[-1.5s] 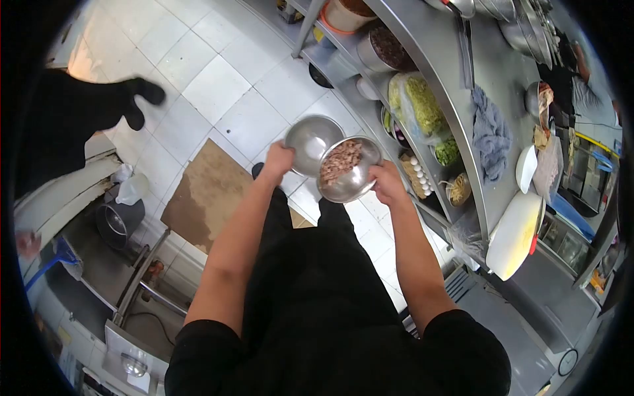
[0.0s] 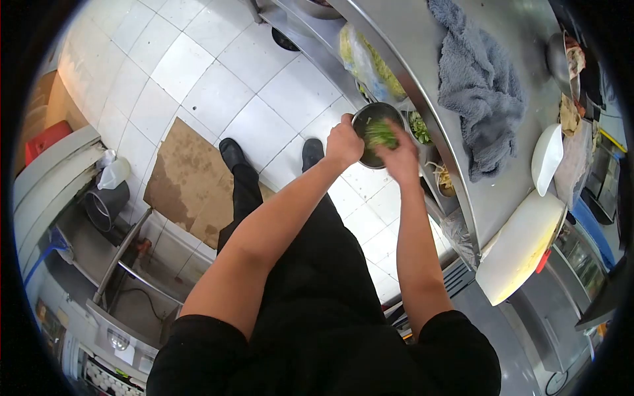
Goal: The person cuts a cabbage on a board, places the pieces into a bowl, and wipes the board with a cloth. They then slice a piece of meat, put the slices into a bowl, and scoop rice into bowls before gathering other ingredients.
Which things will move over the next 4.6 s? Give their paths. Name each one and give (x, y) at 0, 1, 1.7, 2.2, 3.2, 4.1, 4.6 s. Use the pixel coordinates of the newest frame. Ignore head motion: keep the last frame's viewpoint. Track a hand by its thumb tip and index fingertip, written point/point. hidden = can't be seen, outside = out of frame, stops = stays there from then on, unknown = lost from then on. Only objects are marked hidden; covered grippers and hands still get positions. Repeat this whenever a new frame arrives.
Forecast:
steel bowl for vegetables: (377, 135) (337, 104) (152, 121) hidden hidden hidden hidden
handful of chopped greens: (379, 135) (321, 105) hidden hidden hidden hidden hidden
handful of shredded cabbage: (381, 71) (381, 71) (95, 157) hidden hidden hidden hidden
left hand: (352, 136)/(348, 117) (309, 114)/(303, 99) (117, 153)/(129, 124) unknown
right hand: (385, 139)/(392, 124) (414, 75)/(423, 72) (91, 143)/(88, 110) unknown

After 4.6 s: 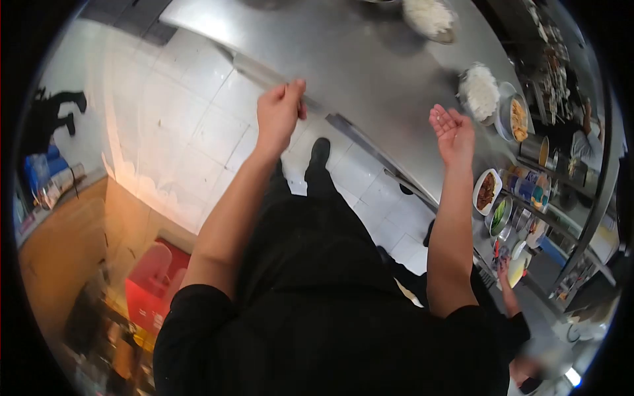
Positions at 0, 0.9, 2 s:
round white plate: hidden (368, 131) (334, 187)
small white dish: hidden (403, 161) (413, 246)
left hand: (302, 79)/(298, 102) (366, 132)/(354, 131) (289, 189)/(286, 162)
right hand: (452, 114)/(446, 106) (414, 169)/(408, 174) (418, 239)/(413, 243)

